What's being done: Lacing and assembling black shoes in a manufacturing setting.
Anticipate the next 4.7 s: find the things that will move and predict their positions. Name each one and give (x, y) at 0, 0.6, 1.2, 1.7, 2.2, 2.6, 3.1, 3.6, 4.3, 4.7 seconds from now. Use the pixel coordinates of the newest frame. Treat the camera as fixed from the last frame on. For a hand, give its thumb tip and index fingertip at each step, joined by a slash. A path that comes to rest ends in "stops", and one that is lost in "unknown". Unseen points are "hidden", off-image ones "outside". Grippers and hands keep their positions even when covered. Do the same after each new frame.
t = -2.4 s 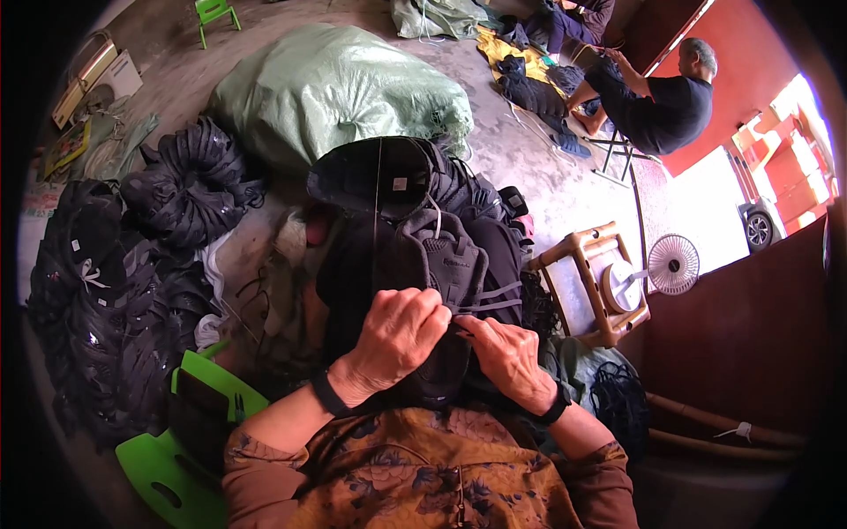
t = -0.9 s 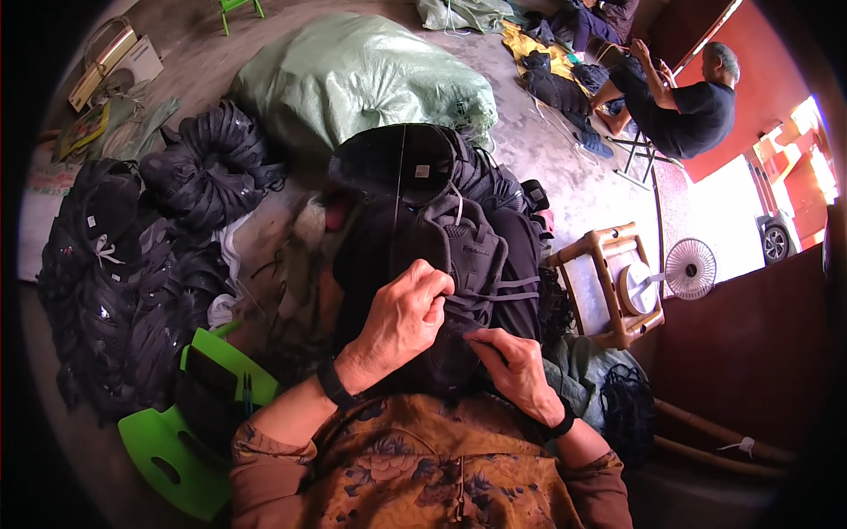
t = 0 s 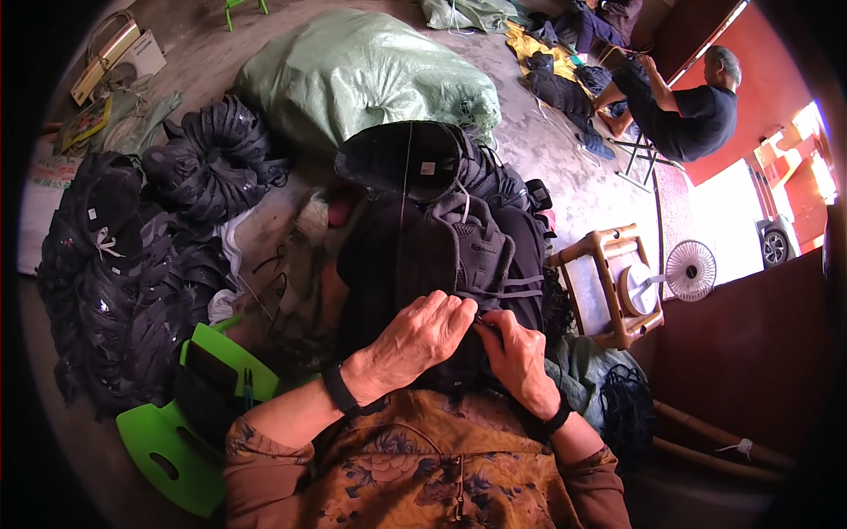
black shoelace: (506, 292) (505, 291) (502, 293) (491, 293) (498, 296) (498, 295) (497, 293) (496, 291) (494, 285) (498, 266)
left hand: (447, 323)/(467, 299) (444, 330)/(456, 304) (451, 338)/(448, 330) (448, 323)/(449, 316) (449, 314)/(457, 304) (433, 301)/(440, 295) (442, 309)/(452, 291) (445, 306)/(453, 298) (443, 306)/(440, 300) (449, 304)/(447, 297)
right hand: (478, 329)/(485, 320) (475, 334)/(481, 319) (477, 328)/(486, 317) (470, 328)/(483, 310) (494, 335)/(508, 320) (499, 324)/(501, 322) (509, 319)/(504, 313) (504, 307)/(511, 298) (527, 278)/(525, 284) (542, 249)/(538, 257)

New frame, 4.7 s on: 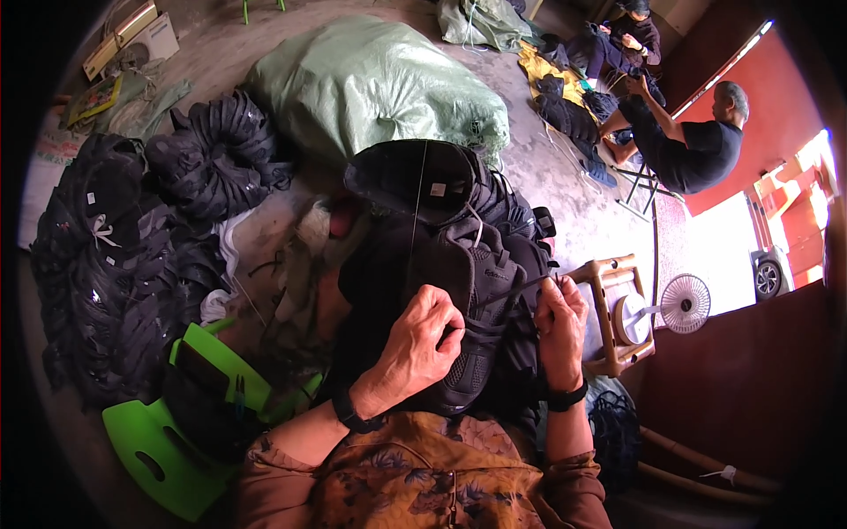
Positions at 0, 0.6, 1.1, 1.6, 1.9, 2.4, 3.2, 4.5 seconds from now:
black shoelace: (503, 295) (488, 316) (501, 310) (511, 305) (511, 293) (509, 314) (482, 314) (494, 293)
left hand: (452, 329)/(452, 323) (449, 333)/(448, 327) (435, 329)/(449, 306) (472, 363)/(479, 289) (465, 353)/(474, 295) (450, 323)/(481, 304) (447, 321)/(462, 310) (445, 323)/(463, 310)
right hand: (547, 280)/(542, 287) (485, 338)/(500, 325) (526, 325)/(531, 300) (553, 274)/(540, 289) (551, 262)/(538, 277) (561, 324)/(555, 316) (494, 320)/(499, 298) (517, 291)/(518, 293)

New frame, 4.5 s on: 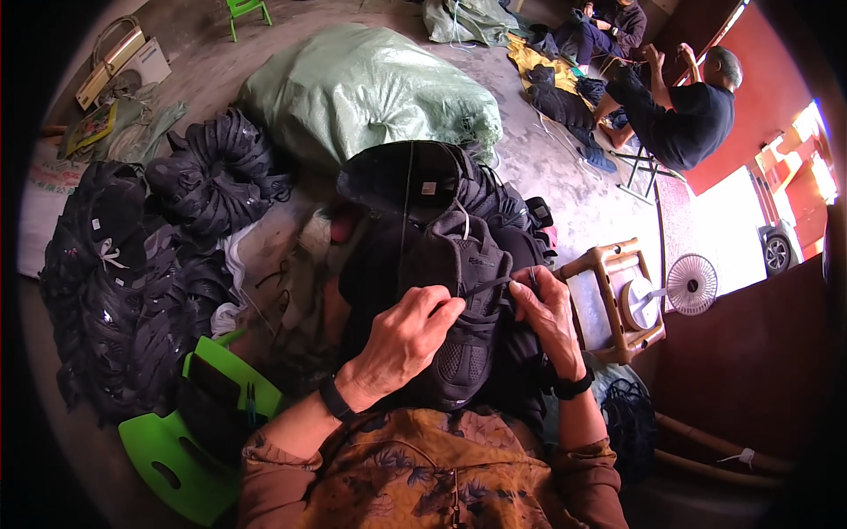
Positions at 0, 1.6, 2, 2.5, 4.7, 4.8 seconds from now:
black shoelace: (487, 286) (567, 348) (498, 318) (451, 312) (482, 317) (479, 319)
left hand: (440, 318)/(455, 304) (505, 308)/(506, 286) (321, 240)/(330, 243) (153, 278)/(154, 276) (442, 320)/(442, 316) (441, 309)/(441, 304)

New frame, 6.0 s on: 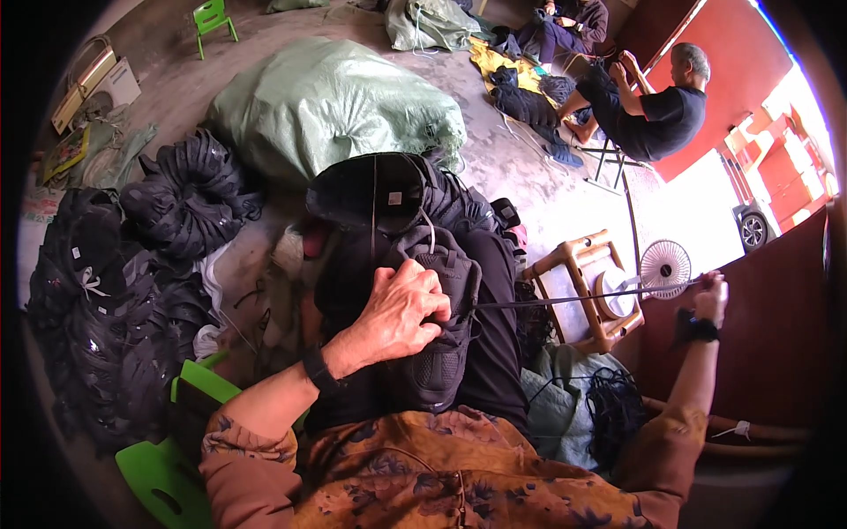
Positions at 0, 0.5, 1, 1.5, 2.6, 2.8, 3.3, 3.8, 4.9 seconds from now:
black shoelace: (516, 304) (481, 325) (519, 285) (475, 294) (513, 290) (508, 293) (495, 306) (447, 311) (434, 295)
left hand: (434, 333)/(434, 319) (452, 352)/(443, 335) (449, 343)/(448, 306) (417, 308)/(406, 306) (416, 308)/(421, 303) (404, 316)/(414, 309) (406, 242)/(418, 201) (444, 267)/(437, 251) (453, 275)/(447, 258)
right hand: (716, 274)/(712, 274) (499, 311)/(496, 317) (603, 259)/(593, 262) (509, 307)/(502, 307) (764, 232)/(761, 222) (782, 235)/(780, 228) (748, 189)/(739, 178) (472, 316)/(474, 314) (429, 310)/(449, 306)

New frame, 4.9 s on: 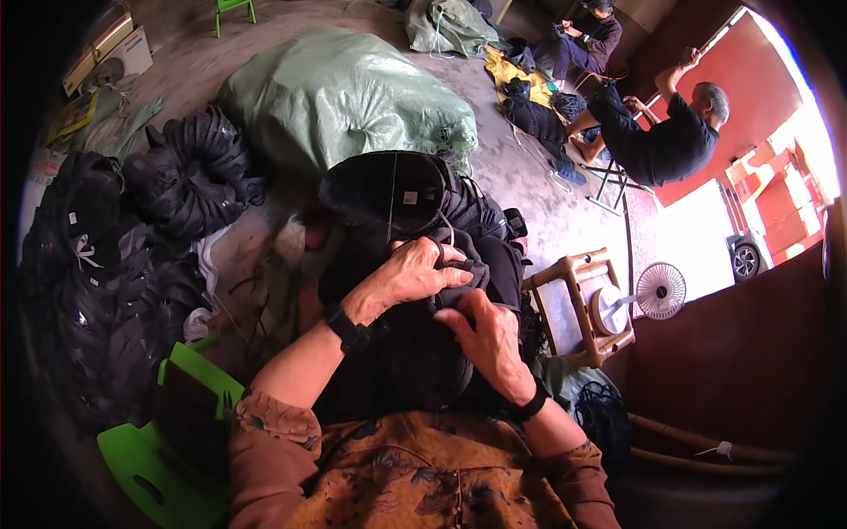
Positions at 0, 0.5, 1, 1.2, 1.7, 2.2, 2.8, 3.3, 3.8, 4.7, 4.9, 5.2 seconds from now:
black shoelace: (450, 296) (483, 274) (401, 258) (380, 256) (369, 290) (440, 303) (426, 295) (419, 281) (389, 297) (449, 317) stops
left hand: (468, 278)/(460, 261) (445, 296)/(453, 289) (258, 129)/(272, 121) (261, 155)/(265, 150) (193, 199)/(203, 199) (434, 305)/(425, 289) (414, 289)/(413, 262) (404, 276)/(405, 270) (160, 197)/(174, 197) (451, 300)/(456, 293) (440, 297)/(441, 295) (445, 302)/(444, 300)
right hand: (442, 310)/(460, 308) (628, 181)/(565, 188) (499, 273)/(488, 261) (492, 287)/(488, 279) (472, 321)/(470, 307) (469, 324)/(468, 314) (466, 317)/(465, 308) (471, 303)/(473, 287) (488, 271)/(475, 259) (472, 265)/(459, 252) stops

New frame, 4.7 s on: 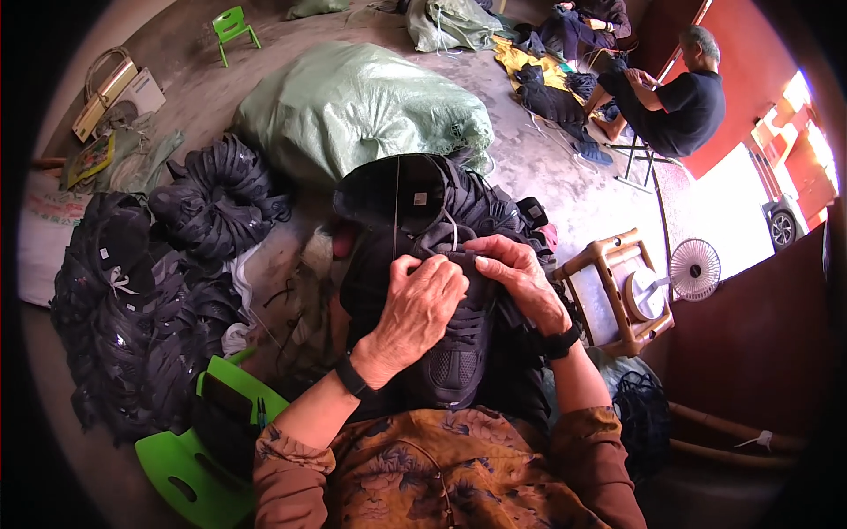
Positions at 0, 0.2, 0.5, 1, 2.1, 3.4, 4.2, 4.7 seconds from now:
black shoelace: (457, 315) (457, 315) (460, 318) (462, 312) (465, 299) (453, 308) (446, 309) (462, 304)
left hand: (458, 298)/(462, 290) (447, 295)/(447, 293) (455, 299)/(453, 297) (454, 301)/(465, 278) (372, 284)/(371, 288) (199, 211)/(206, 202) (176, 291)/(181, 287) (422, 296)/(417, 284)
right hand: (478, 260)/(467, 247) (479, 262)/(469, 251) (478, 262)/(467, 251) (503, 263)/(494, 246) (630, 296)/(620, 293) (665, 312)/(664, 304) (503, 313)/(501, 316) (499, 305)/(504, 306)

